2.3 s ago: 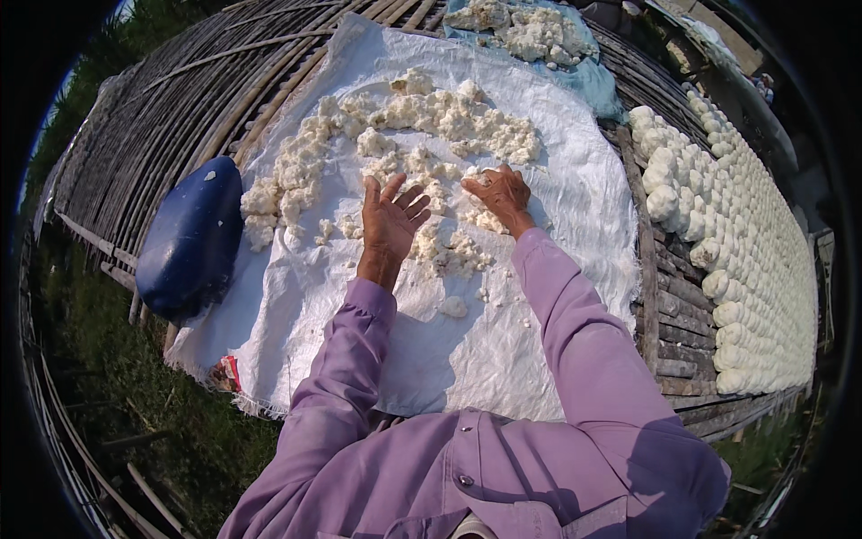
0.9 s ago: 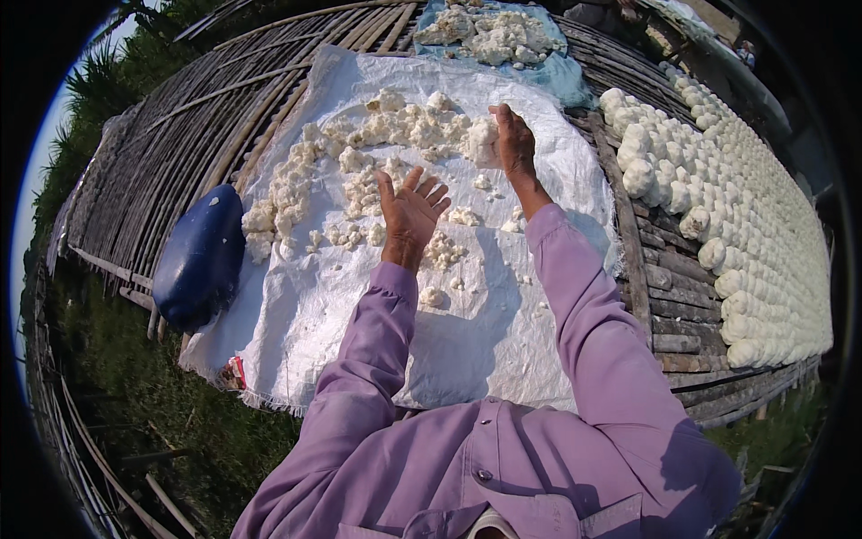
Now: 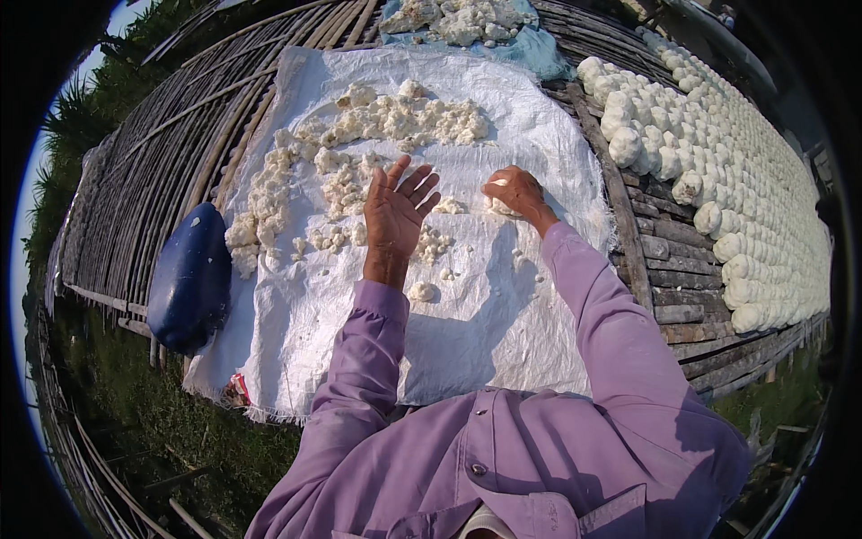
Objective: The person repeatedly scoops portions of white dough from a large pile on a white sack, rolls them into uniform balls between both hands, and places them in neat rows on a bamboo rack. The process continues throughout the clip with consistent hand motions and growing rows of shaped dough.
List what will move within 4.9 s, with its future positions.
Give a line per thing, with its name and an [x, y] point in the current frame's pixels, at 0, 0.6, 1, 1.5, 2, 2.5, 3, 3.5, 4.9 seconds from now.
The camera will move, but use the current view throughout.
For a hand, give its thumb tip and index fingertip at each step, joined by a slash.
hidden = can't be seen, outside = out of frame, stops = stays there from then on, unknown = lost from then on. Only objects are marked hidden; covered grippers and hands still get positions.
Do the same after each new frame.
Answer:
white dough ball: [501, 198] [559, 178] [616, 217] [665, 227] [680, 244] [692, 251] [698, 255] [695, 243] [695, 210]
left hand: [374, 171]/[409, 160] [449, 149]/[506, 150] [531, 161]/[569, 166] [583, 178]/[611, 191] [606, 184]/[621, 198] [617, 191]/[632, 204] [632, 194]/[641, 202] [620, 181]/[639, 190] [527, 254]/[518, 236]
right hand: [483, 189]/[491, 184] [533, 125]/[513, 136] [602, 157]/[589, 148] [648, 186]/[633, 178] [675, 201]/[662, 193] [698, 213]/[675, 193] [696, 213]/[675, 197] [706, 210]/[686, 190] [681, 210]/[693, 206]

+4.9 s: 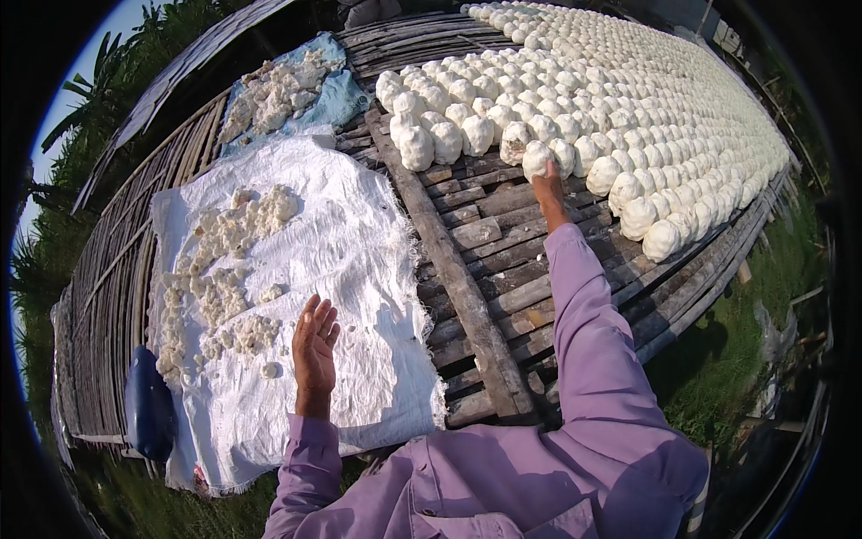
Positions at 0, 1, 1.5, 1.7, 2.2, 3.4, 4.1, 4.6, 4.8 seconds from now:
white dough ball: hidden [235, 290] [239, 271] [207, 273] [204, 273] [214, 346] [233, 286] [274, 286] [267, 266]
left hand: [306, 317]/[315, 298] [299, 415]/[288, 397] [290, 401]/[286, 398] [294, 405]/[289, 398] [293, 409]/[291, 403] stops
right hand: [527, 169]/[545, 155] [226, 309]/[231, 282] [228, 275]/[234, 272] [201, 276]/[204, 266] [196, 288]/[206, 269] [214, 357]/[211, 338] [230, 302]/[230, 277] [271, 302]/[274, 276] [242, 263]/[261, 241]

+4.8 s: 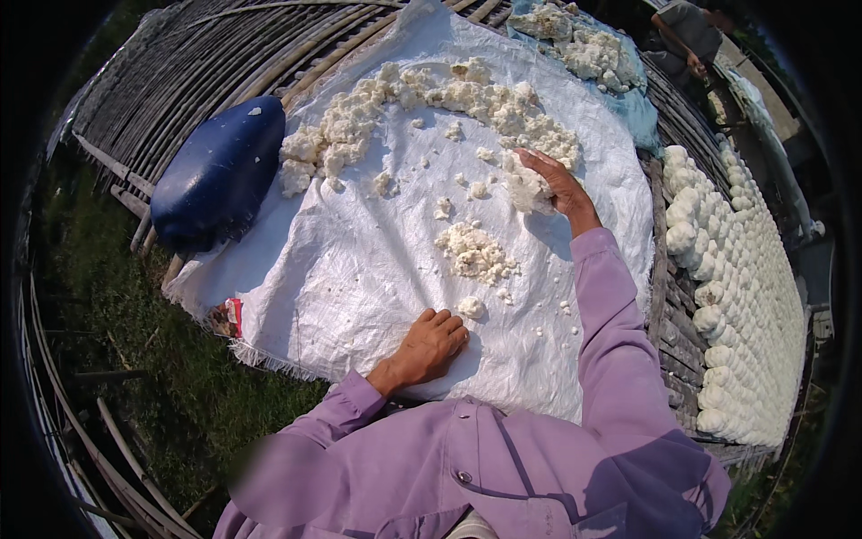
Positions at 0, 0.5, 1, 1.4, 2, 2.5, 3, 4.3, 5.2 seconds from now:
white dough ball: [527, 185] [488, 156] [498, 133] [462, 164] [562, 193] [613, 221] [656, 263] [685, 291] [706, 283]
left hand: [462, 345]/[460, 340] [463, 350]/[461, 343] [430, 153]/[461, 175] [424, 133]/[467, 139] [499, 150]/[541, 161] [563, 175]/[603, 191] [623, 207]/[649, 230] [671, 250]/[674, 261] [681, 243]/[682, 254]
right hand: [521, 161]/[530, 156] [455, 179]/[469, 154] [527, 120]/[499, 114] [462, 129]/[470, 125] [578, 155]/[556, 152] [629, 192]/[610, 193] [675, 236]/[656, 227] [721, 289]/[700, 264] [729, 284]/[706, 262]

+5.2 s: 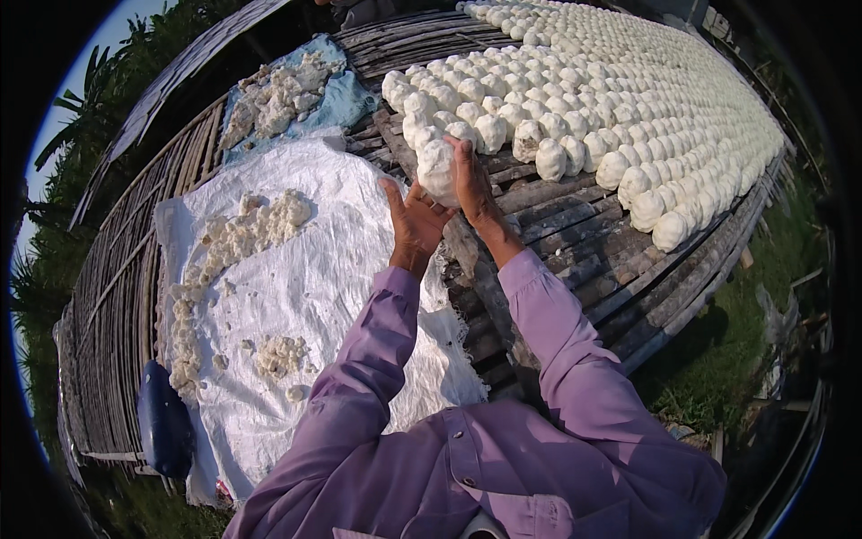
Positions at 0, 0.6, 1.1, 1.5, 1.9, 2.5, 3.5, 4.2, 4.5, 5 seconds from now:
white dough ball: [438, 171] [429, 185] [473, 186] [510, 155] stops
white dough ball: hidden hidden hidden hidden hidden hidden [189, 326] [226, 337] [233, 338] [227, 335]
left hand: [379, 180]/[424, 167] [388, 172]/[428, 162] [414, 177]/[460, 180] [377, 214]/[399, 207] [285, 319]/[283, 306] [292, 418]/[273, 405] [192, 402]/[211, 376] [198, 353]/[214, 322] [211, 349]/[228, 318] [202, 350]/[227, 318]
right hand: [461, 137]/[442, 146] [467, 142]/[451, 145] [473, 192]/[487, 162] [504, 166]/[524, 143] [436, 171]/[440, 154] [202, 361]/[206, 338] [174, 323]/[178, 308] [179, 344]/[176, 327] [212, 328]/[212, 325] [201, 321]/[208, 320]

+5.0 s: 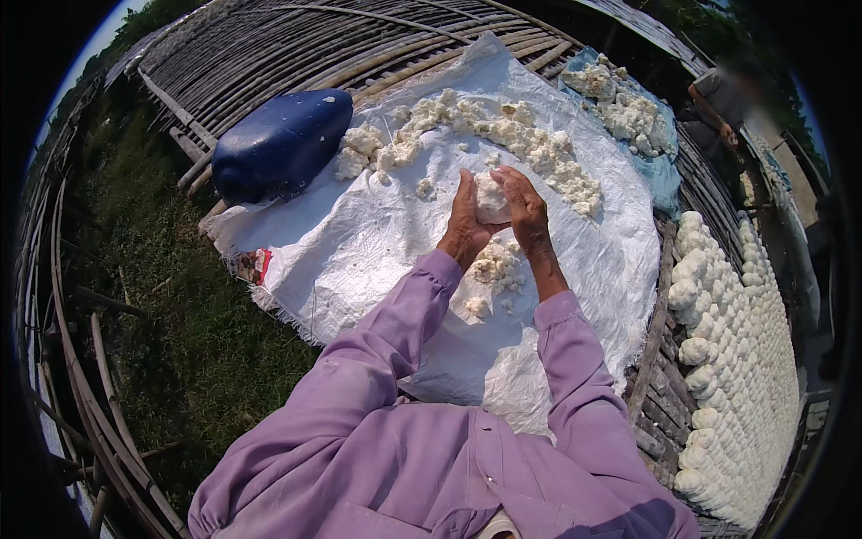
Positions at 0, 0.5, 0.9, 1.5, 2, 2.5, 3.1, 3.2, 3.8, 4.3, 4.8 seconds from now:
white dough ball: [490, 198] [544, 214] [621, 266] [664, 312] [680, 325] [682, 333] [668, 324] [664, 331] [700, 354] [691, 347] [709, 272]
left hand: [453, 171]/[485, 181] [497, 186]/[541, 198] [570, 226]/[597, 243] [618, 265]/[631, 285] [646, 283]/[653, 299] [648, 284]/[659, 304] [654, 286]/[660, 300] [649, 280]/[655, 300] [673, 297]/[673, 309] [490, 251]/[492, 234] [473, 267]/[475, 243]
right hand: [515, 172]/[497, 171] [573, 195]/[555, 186] [643, 245]/[616, 233] [690, 309]/[671, 282] [699, 321]/[678, 299] [700, 325]/[681, 305] [689, 319]/[675, 304] [694, 322]/[687, 309] [696, 358]/[699, 339] [683, 336]/[704, 344] [691, 260]/[703, 265]

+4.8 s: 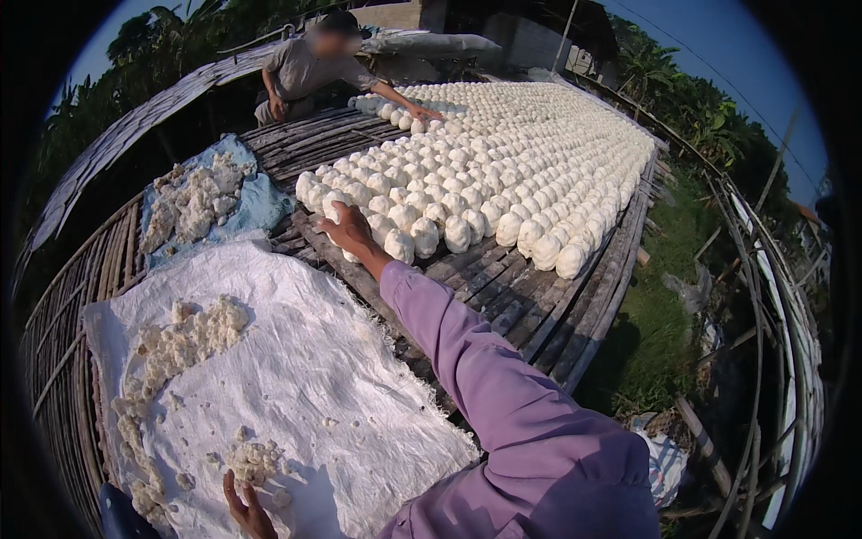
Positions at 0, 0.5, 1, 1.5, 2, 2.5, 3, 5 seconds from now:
white woven sack: [267, 404] [267, 404] [267, 404] [262, 420] [269, 419] [227, 430] [259, 449] [220, 470]
pile of white dough: [171, 346] [171, 346] [171, 346] [171, 346] [170, 369] [150, 399] [181, 423] [181, 423]
left hand: [247, 488]/[231, 472] [271, 504]/[248, 490] [113, 452]/[110, 436] [110, 394]/[105, 398] [104, 369]/[106, 371] [65, 397]/[67, 392] [75, 377]/[64, 379] [210, 486]/[213, 464]
right hand: [319, 225]/[335, 205] [229, 463]/[226, 434] [185, 311]/[194, 307] [210, 274]/[210, 239] [189, 276]/[195, 272] [188, 253]/[193, 245] [163, 270]/[162, 243] [230, 364]/[230, 349]

